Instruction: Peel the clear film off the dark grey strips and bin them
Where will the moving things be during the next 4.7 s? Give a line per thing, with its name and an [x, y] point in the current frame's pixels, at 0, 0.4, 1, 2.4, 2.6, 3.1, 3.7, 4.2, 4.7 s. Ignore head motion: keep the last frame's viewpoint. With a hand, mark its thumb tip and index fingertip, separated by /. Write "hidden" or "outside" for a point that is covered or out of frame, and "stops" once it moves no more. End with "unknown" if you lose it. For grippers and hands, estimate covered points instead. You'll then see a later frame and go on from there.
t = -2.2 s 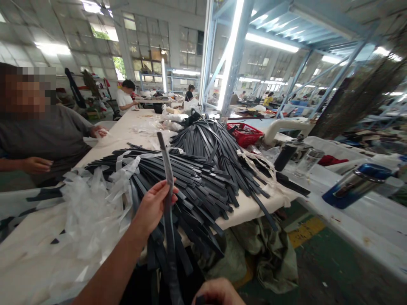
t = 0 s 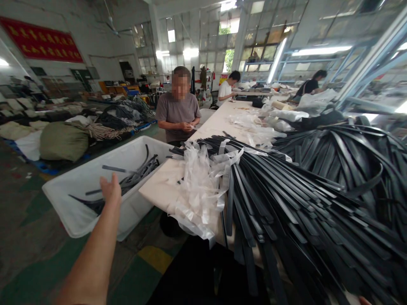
clear plastic film sleeve: hidden hidden [224, 178] [252, 197] [233, 190] [257, 279] [278, 226] [271, 221] [237, 202]
left hand: [119, 168]/[118, 165] [179, 175]/[178, 172] [229, 183]/[224, 189] [219, 206]/[234, 209] [217, 202]/[230, 204] [247, 245]/[268, 258] [267, 269]/[261, 263] [273, 259]/[268, 261] [239, 222]/[244, 222]

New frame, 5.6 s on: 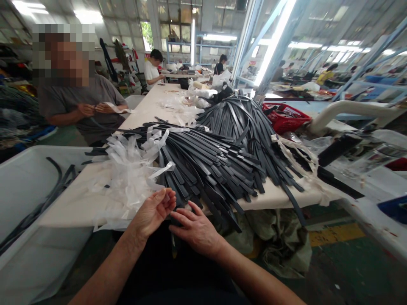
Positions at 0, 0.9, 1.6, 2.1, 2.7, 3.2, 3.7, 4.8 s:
clear plastic film sleeve: [159, 176] [173, 176] [165, 172] [164, 172] [166, 176] [168, 177] [177, 183] [193, 196]
dark grey strip: hidden hidden hidden [209, 202] [219, 207] [196, 206] [193, 214] [224, 256]
left hand: [168, 190]/[167, 191] [182, 200]/[183, 202] [157, 188]/[156, 187] [158, 186]/[159, 185] [181, 190]/[180, 193] [182, 194]/[180, 197] [191, 206]/[192, 206] [218, 243]/[223, 245]
right hand: [177, 234]/[170, 231] [173, 188]/[176, 195] [175, 237]/[168, 235] [208, 212]/[197, 216] [233, 220]/[229, 197] [200, 215]/[197, 194] [197, 223]/[196, 194] [234, 266]/[230, 237]

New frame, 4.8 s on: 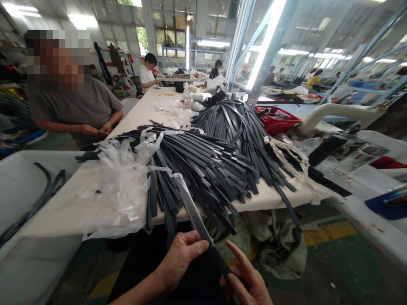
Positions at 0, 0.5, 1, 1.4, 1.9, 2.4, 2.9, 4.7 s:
clear plastic film sleeve: [186, 198] [187, 200] [179, 175] [203, 76] [197, 148] [194, 158] [195, 166] [203, 176]
dark grey strip: [218, 258] [220, 273] [216, 241] [220, 169] [213, 208] [209, 208] [207, 212] [208, 219]
left hand: [211, 245]/[217, 248] [221, 267]/[222, 274] [206, 205]/[207, 205] [211, 107]/[209, 108] [204, 166]/[204, 171] [206, 183]/[208, 186] [205, 194]/[208, 198] [211, 216]/[214, 222]
right hand: [228, 269]/[224, 238] [230, 274]/[225, 246] [229, 275]/[217, 271] [224, 199]/[212, 194] [217, 229]/[220, 245] [214, 227]/[207, 239] [209, 226]/[203, 241] [215, 242]/[203, 255]

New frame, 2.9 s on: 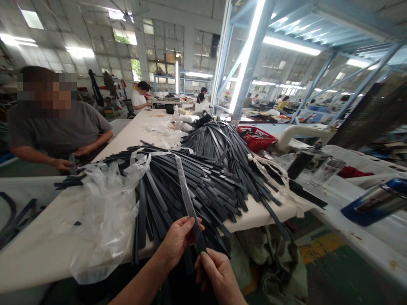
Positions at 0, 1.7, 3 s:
clear plastic film sleeve: [184, 188] [193, 198] [184, 222]
dark grey strip: [198, 237] [200, 245] [186, 243]
left hand: [196, 217]/[199, 221] [203, 242]/[206, 247] [189, 187]/[191, 185]
right hand: [201, 253]/[196, 272] [208, 272]/[197, 290] [221, 279]/[210, 290]

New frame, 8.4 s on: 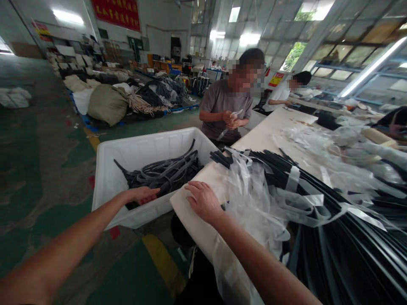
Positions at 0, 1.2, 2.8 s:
dark grey strip: [149, 188] [146, 140] [145, 144]
left hand: [159, 190]/[152, 200] [147, 145]/[145, 148] [150, 147]/[147, 147]

